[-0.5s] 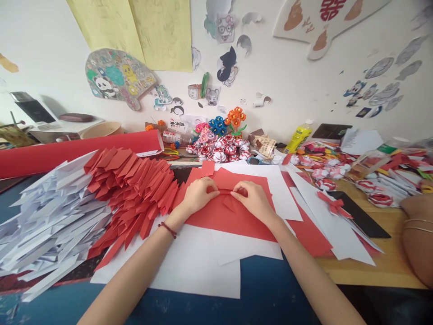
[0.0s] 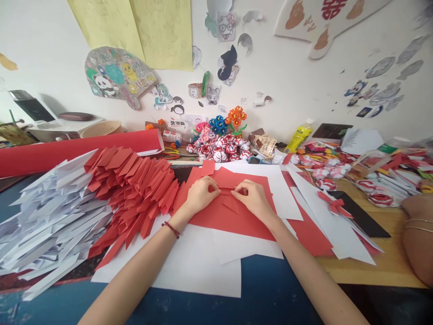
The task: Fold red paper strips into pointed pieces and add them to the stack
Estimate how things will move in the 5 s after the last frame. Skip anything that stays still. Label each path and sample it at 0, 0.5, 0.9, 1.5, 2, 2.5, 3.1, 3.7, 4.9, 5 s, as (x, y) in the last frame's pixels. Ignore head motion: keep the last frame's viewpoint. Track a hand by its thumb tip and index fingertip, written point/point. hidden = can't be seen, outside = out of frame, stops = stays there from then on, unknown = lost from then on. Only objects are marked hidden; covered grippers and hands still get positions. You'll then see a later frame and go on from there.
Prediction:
left hand: (219, 190)/(217, 193) (218, 190)/(217, 191) (217, 191)/(221, 186) (212, 189)/(220, 196) (208, 188)/(213, 198) (225, 193)/(226, 191) (224, 190)/(223, 188) (218, 190)/(217, 194) (227, 193)/(223, 200) (227, 193)/(224, 201)

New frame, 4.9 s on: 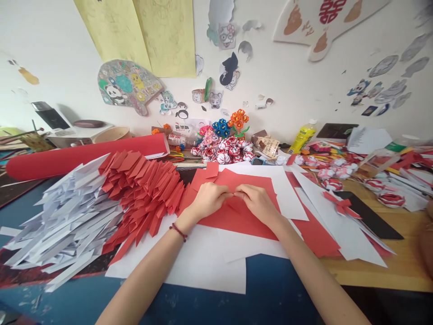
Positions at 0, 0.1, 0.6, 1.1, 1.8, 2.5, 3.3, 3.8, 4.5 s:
narrow folded red paper strip: (232, 194) (235, 194) (232, 191) (234, 192) (123, 172) (129, 175) hidden hidden hidden
small red paper rectangle: (212, 170) (212, 170) (212, 170) (212, 170) (212, 170) (212, 170) (212, 170) (212, 170) (229, 174)
left hand: (231, 193)/(227, 200) (231, 193)/(228, 201) (226, 192)/(227, 199) (230, 193)/(232, 189) (122, 169)/(122, 173) (135, 171)/(131, 178) (215, 191)/(214, 197) (212, 172)/(214, 174) (228, 168)/(231, 173)
right hand: (238, 193)/(235, 196) (241, 191)/(238, 195) (245, 189)/(239, 192) (248, 181)/(244, 186) (241, 185)/(235, 191) (237, 191)/(233, 199) (249, 180)/(244, 181) (249, 183)/(242, 179) (239, 168)/(233, 162)

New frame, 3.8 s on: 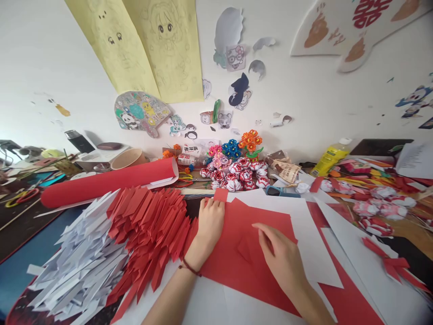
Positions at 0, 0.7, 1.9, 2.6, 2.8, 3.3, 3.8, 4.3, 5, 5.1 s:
small red paper rectangle: (221, 197) (238, 210) (245, 222) (236, 210) (239, 214) (237, 209) (240, 209) (241, 205) (243, 206) (244, 205)
left hand: (220, 208)/(222, 210) (236, 217)/(240, 221) (232, 219)/(235, 212) (236, 216)/(235, 212) (234, 216)/(236, 219) (229, 214)/(229, 215) (233, 222)/(234, 219) (229, 222)/(234, 209) (233, 224)/(239, 210) (238, 225)/(240, 211)
right hand: (262, 234)/(253, 226) (249, 220)/(243, 205) (237, 235)/(233, 205) (238, 227)/(238, 201) (238, 221)/(238, 206) (236, 219)/(240, 220) (238, 221)/(241, 226) (237, 218)/(238, 223) (240, 216)/(237, 220) (242, 215)/(240, 221)

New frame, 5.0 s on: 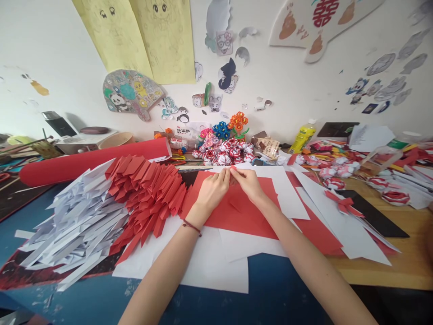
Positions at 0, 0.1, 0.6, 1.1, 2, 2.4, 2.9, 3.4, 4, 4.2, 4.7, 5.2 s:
small red paper rectangle: (233, 174) (234, 173) (231, 174) (232, 179) (230, 180) (229, 182) (229, 183) (228, 185) (225, 186) (225, 186) (232, 177) (238, 173)
left hand: (225, 181)/(230, 170) (229, 179)/(231, 169) (230, 172)/(236, 175) (236, 179)/(236, 182) (227, 169)/(227, 171) (227, 169)/(227, 173) (227, 171)/(227, 174) (226, 170)/(225, 172) (227, 171)/(222, 183) (226, 170)/(222, 182) (232, 172)/(228, 185) (233, 175)/(230, 187)
right hand: (231, 169)/(229, 178) (232, 168)/(231, 178) (235, 167)/(235, 173) (234, 167)/(234, 172) (232, 170)/(231, 172) (232, 170)/(233, 173) (232, 169)/(232, 172) (231, 171)/(231, 174) (231, 172)/(229, 176) (231, 171)/(230, 175) (240, 165)/(239, 168) (250, 159)/(248, 162)

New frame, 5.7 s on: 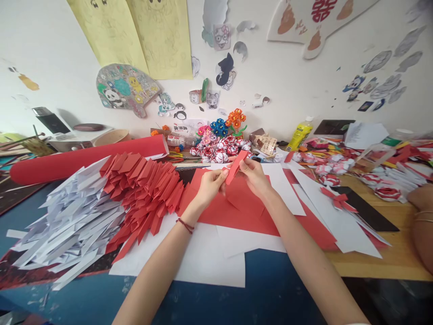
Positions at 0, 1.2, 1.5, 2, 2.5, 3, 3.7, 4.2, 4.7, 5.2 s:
small red paper rectangle: (235, 168) (226, 182) (228, 180) (231, 179) (232, 181) (232, 182) (234, 183) (234, 184) (228, 171) (227, 160)
left hand: (229, 170)/(226, 184) (218, 172)/(221, 171) (221, 168)/(223, 169) (223, 167)/(223, 169) (222, 169)/(223, 170) (222, 169)/(223, 172) (222, 170)/(220, 178) (222, 170)/(217, 180) (216, 166)/(215, 171) (229, 177)/(222, 184)
right hand: (239, 160)/(230, 160) (222, 176)/(220, 177) (223, 175)/(226, 179) (225, 173)/(236, 180) (225, 174)/(233, 181) (226, 173)/(239, 182) (226, 175)/(241, 181) (225, 176)/(231, 182) (230, 177)/(231, 178) (231, 171)/(230, 173)

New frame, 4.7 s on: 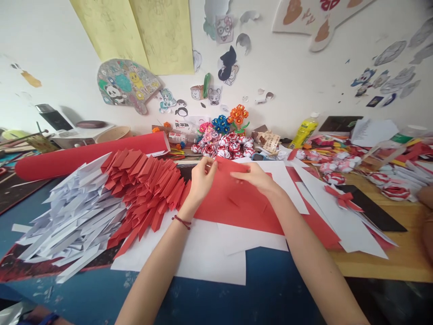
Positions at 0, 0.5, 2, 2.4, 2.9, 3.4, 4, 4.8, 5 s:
small red paper rectangle: (229, 168) (228, 157) (229, 156) (231, 156) (232, 157) (233, 156) (234, 156) (235, 161) (229, 177)
left hand: (218, 163)/(217, 168) (231, 174)/(224, 182) (226, 169)/(224, 171) (226, 169)/(224, 172) (227, 169)/(224, 174) (228, 169)/(226, 179) (230, 172)/(226, 181) (228, 172)/(226, 179) (221, 166)/(220, 170)

